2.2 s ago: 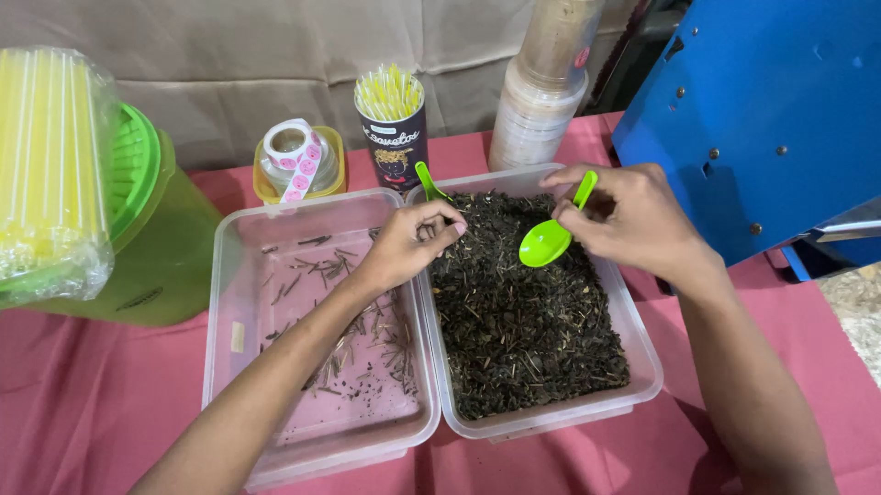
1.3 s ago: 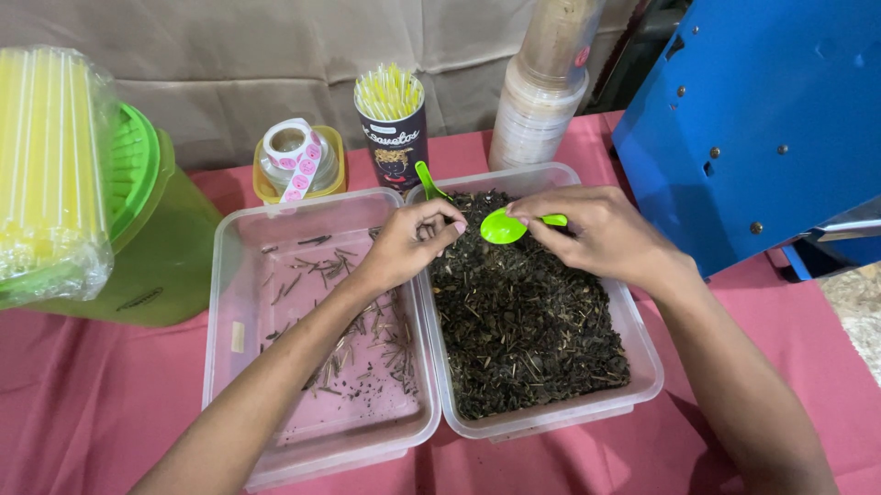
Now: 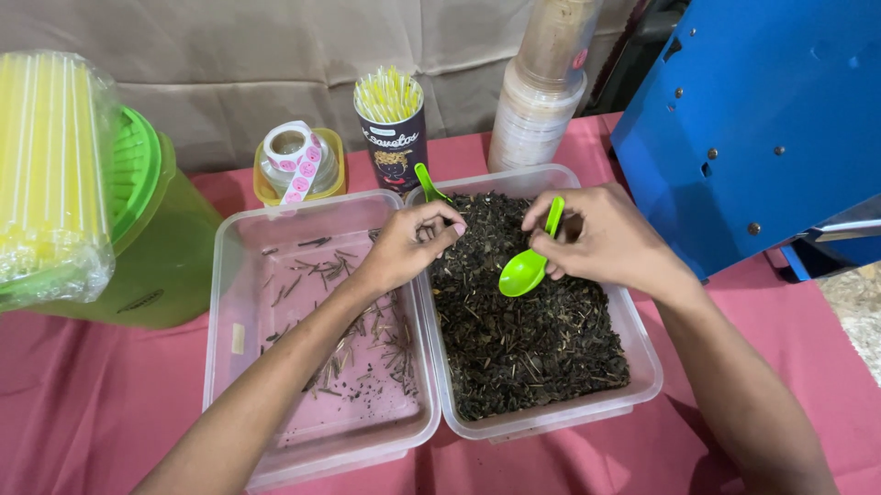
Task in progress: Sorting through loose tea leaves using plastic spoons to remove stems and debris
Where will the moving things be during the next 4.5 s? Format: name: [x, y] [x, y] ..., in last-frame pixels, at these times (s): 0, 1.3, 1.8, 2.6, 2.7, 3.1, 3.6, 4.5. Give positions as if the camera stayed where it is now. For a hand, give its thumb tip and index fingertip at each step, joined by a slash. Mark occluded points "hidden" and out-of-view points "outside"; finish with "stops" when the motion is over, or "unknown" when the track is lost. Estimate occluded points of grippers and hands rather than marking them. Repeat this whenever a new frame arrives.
green plastic spoon: [531, 263] [529, 251] [537, 238] [523, 244] [522, 243] [531, 241] [531, 233] [530, 214]
short dark tea stem: hidden [498, 254] [512, 244] [498, 251] [497, 252] [496, 255] [498, 251] [492, 232]
right hand: [534, 242]/[525, 231] [540, 266]/[532, 254] [547, 254]/[544, 242] [539, 260]/[533, 248] [536, 259]/[530, 247] [543, 244]/[529, 233] [541, 230]/[532, 218] [541, 211]/[536, 194]

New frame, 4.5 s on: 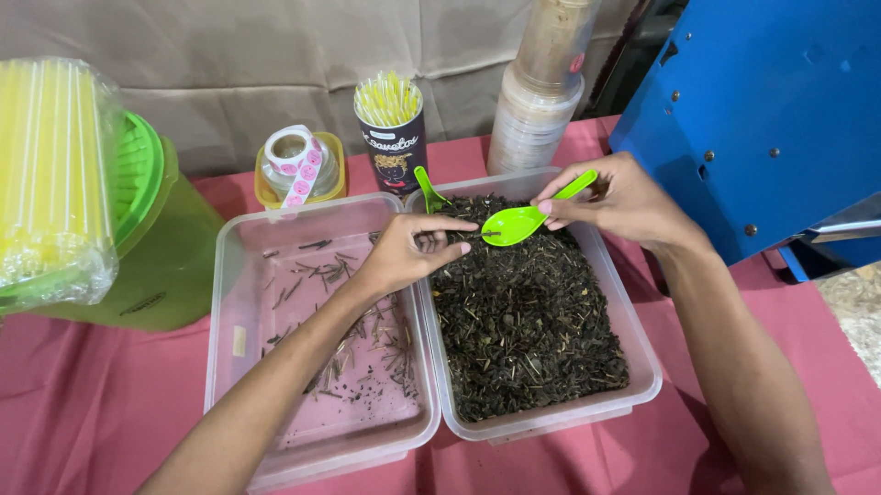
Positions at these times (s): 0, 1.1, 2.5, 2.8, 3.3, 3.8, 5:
green plastic spoon: [529, 216] [497, 232] [477, 239] [512, 229] [561, 203] [526, 227] [509, 233]
left hand: [465, 247]/[474, 226] [454, 243]/[463, 230] [440, 252]/[445, 244] [450, 275]/[457, 264] [467, 282]/[470, 274] [458, 256]/[467, 248] [459, 256]/[466, 246]
right hand: [539, 212]/[535, 196] [507, 225]/[498, 219] [490, 236]/[485, 227] [521, 227]/[520, 218] [580, 193]/[564, 175] [529, 218]/[522, 205] [517, 227]/[507, 216]

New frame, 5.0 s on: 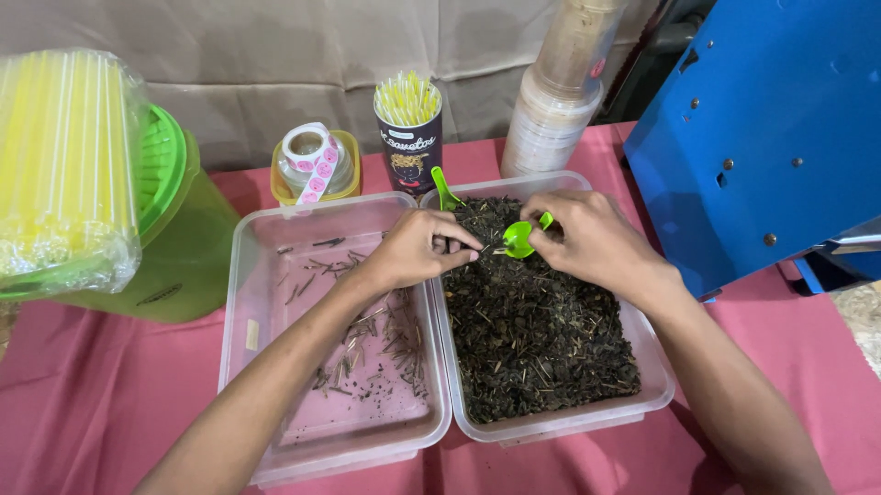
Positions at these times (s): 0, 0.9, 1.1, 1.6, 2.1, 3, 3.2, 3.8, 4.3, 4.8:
green plastic spoon: [524, 235] [515, 234] [515, 232] [527, 222] [526, 225] [511, 232] [510, 234] [513, 236] [516, 233] [501, 247]
pale tea stem: [501, 250] [484, 254] [477, 253] [477, 257] [477, 255] [476, 257] hidden hidden hidden hidden
left hand: [474, 257]/[481, 247] [466, 256]/[477, 249] [464, 252]/[477, 242] [470, 256]/[482, 241] [470, 253]/[477, 246] [464, 260]/[472, 256] [463, 261]/[467, 256] [468, 268]/[458, 271] [466, 254]/[470, 248] [444, 284]/[448, 280]
right hand: [533, 229]/[524, 219] [530, 225]/[519, 218] [527, 223]/[517, 216] [539, 209]/[529, 196] [537, 214]/[526, 201] [526, 224]/[514, 214] [526, 229]/[509, 216] [525, 224]/[510, 214] [532, 220]/[516, 206] [516, 231]/[501, 222]

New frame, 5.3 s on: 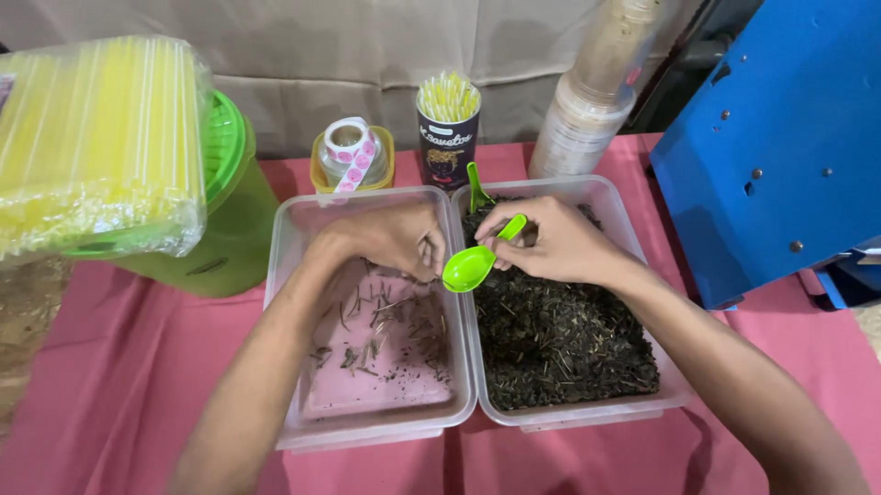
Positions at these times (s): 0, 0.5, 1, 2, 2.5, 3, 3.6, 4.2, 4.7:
green plastic spoon: [479, 258] [501, 229] [562, 215] [589, 226] [591, 227] [564, 239] [556, 225] [556, 192] [575, 215]
left hand: [430, 279]/[441, 277] [441, 260]/[446, 247] [504, 255]/[510, 255] [510, 251]/[515, 248] [507, 255]/[512, 251] [512, 253]/[515, 250] [500, 230]/[514, 219] stops
right hand: [495, 247]/[479, 241] [516, 218]/[503, 212] [571, 211]/[561, 202] [597, 219]/[584, 209] [597, 227]/[582, 212] [569, 234]/[554, 218] [561, 216]/[551, 204] [566, 196]/[552, 188] [579, 215]/[558, 211]

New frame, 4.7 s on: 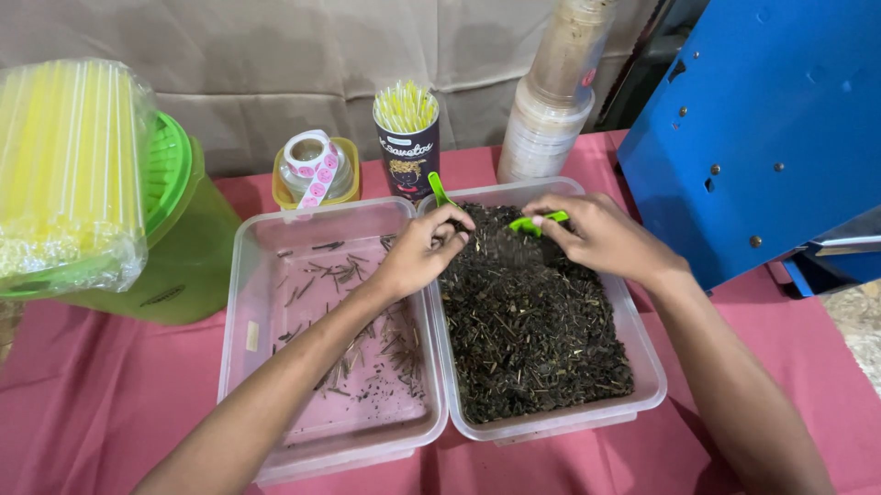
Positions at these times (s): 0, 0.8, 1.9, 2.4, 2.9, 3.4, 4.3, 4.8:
green plastic spoon: [534, 223] [583, 289] [576, 230] [534, 290] [525, 262] [531, 232] [504, 223] [510, 231]
left hand: [463, 241]/[474, 231] [463, 245]/[475, 240] [466, 249]/[476, 247] [467, 251]/[475, 248] [472, 262]/[482, 256] [467, 253]/[478, 235] [466, 262]/[464, 243] [465, 263]/[465, 250]
right hand: [539, 222]/[518, 219] [589, 285]/[572, 270] [576, 235]/[564, 236] [543, 290]/[549, 293] [539, 262]/[538, 259] [542, 236]/[537, 229] [517, 224]/[505, 217] [527, 224]/[514, 215]

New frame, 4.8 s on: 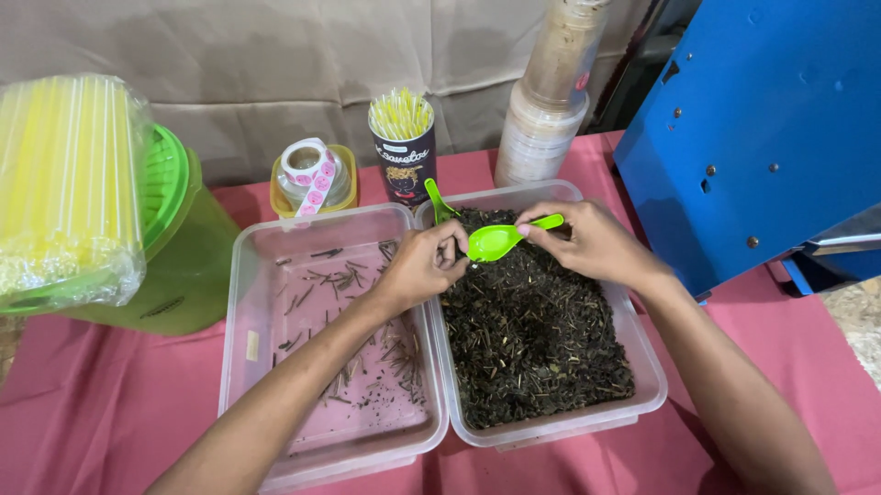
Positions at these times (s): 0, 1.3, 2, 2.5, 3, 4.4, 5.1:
green plastic spoon: [507, 237] [557, 236] [537, 282] [535, 220] [510, 238] [530, 354] [524, 279]
left hand: [463, 268]/[462, 255] [469, 263]/[476, 259] [463, 260]/[470, 254] [460, 247]/[470, 234] stops
right hand: [523, 229]/[510, 220] [560, 228]/[566, 222] [524, 263]/[530, 263] [550, 226]/[543, 223] [517, 243]/[504, 236] [542, 348]/[520, 351] [535, 275]/[524, 270]

